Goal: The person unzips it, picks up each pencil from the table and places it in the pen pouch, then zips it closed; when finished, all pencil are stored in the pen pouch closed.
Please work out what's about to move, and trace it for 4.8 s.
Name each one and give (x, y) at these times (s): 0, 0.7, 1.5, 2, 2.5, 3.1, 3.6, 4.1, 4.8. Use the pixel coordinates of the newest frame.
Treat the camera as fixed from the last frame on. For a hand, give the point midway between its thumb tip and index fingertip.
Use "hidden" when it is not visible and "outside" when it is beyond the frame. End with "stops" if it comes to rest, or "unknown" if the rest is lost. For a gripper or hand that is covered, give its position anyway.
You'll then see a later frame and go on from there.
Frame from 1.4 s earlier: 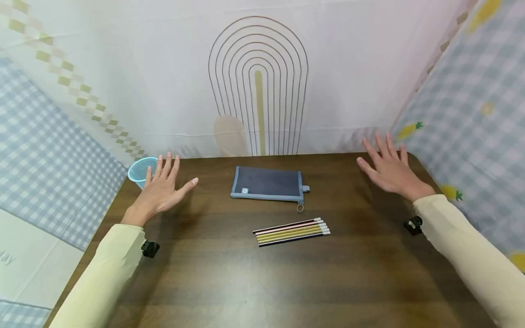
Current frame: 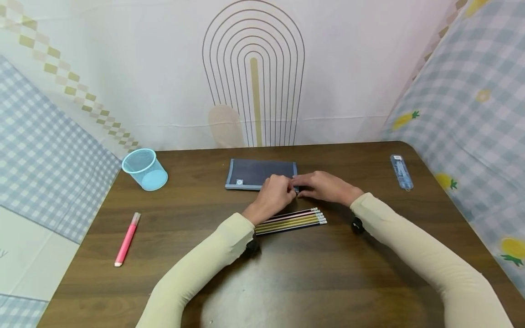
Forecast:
blue mesh zipper pen pouch: (262, 175) (279, 171) (281, 172) (277, 175) stops
black pencil: (284, 215) (284, 215) (284, 215) (284, 215) (283, 213) (280, 194) (278, 178) hidden hidden
left hand: (294, 193) (266, 169) (256, 173) stops
right hand: (296, 190) (314, 173) (320, 171) (295, 195) (290, 209) (284, 193) (278, 178) (279, 182) (290, 215)

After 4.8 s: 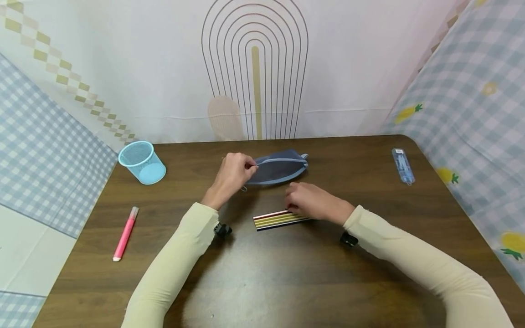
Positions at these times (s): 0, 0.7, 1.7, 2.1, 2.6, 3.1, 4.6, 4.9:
pink-red pencil: (286, 212) (280, 195) (277, 174) hidden hidden hidden hidden hidden
yellow pencil: (288, 215) (288, 215) (288, 215) (288, 215) (288, 215) (288, 215) (276, 212) (279, 193)
right hand: (290, 210) (280, 200) (280, 172) (281, 174) (280, 186) (288, 209) (282, 214) (280, 197)

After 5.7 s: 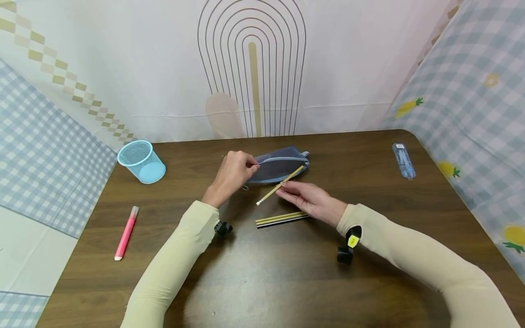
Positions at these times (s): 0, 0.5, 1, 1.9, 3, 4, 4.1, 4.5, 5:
yellow pencil: (281, 185) (277, 173) (276, 172) (276, 173) hidden hidden hidden hidden hidden
yellow pencil: (290, 215) (290, 215) (290, 215) (290, 215) (290, 215) (289, 214) (289, 213) (278, 207) (280, 192)
right hand: (285, 183) (279, 172) (278, 170) (281, 174) (276, 202) (294, 212) (293, 210) (282, 207) (282, 188)

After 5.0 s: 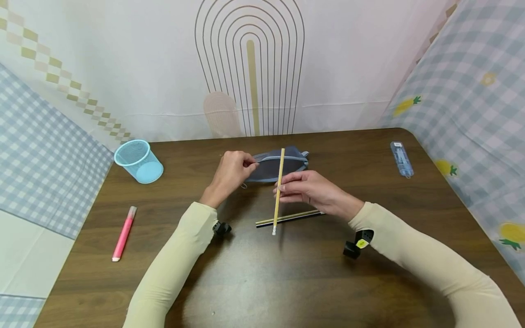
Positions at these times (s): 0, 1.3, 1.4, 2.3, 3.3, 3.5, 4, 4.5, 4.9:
yellow pencil: (279, 191) (275, 172) (275, 172) hidden hidden hidden hidden hidden hidden
yellow pencil: (290, 217) (290, 217) (290, 217) (290, 217) (290, 217) (290, 217) (289, 216) (277, 216) (278, 200)
right hand: (281, 187) (280, 170) (280, 169) (279, 172) (289, 214) (293, 214) (293, 214) (281, 217) (278, 196)

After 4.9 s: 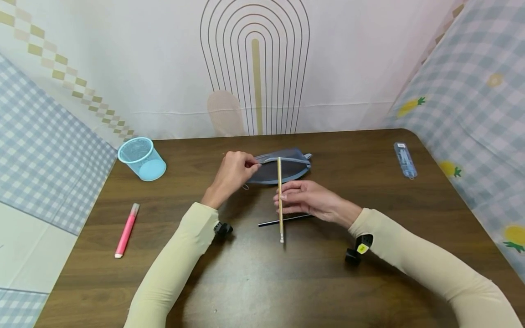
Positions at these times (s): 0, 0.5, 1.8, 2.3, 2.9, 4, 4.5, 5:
yellow pencil: (281, 200) (281, 187) (277, 174) (276, 173) (272, 168) stops
dark blue pencil: (294, 219) (294, 219) (294, 219) (294, 219) (294, 219) (294, 219) (285, 201) (282, 182)
right hand: (281, 196) (285, 183) (282, 172) (281, 176) (282, 179) (297, 218) (285, 200) (286, 180)

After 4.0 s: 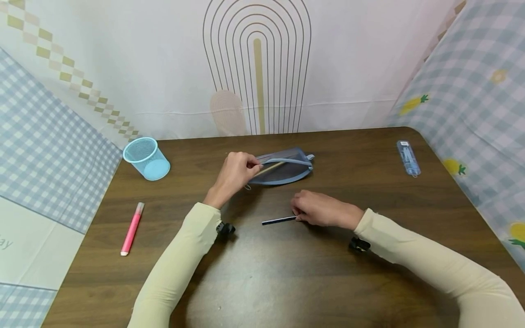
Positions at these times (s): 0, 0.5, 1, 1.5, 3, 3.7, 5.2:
dark blue pencil: (296, 218) (287, 200) (284, 181) (279, 173) hidden hidden hidden
left hand: (263, 166) (264, 166) (264, 166) (264, 167) (253, 174) (251, 180) (241, 183)
right hand: (299, 217) (287, 199) (288, 179) (282, 172) (276, 202) (273, 200) (321, 168)

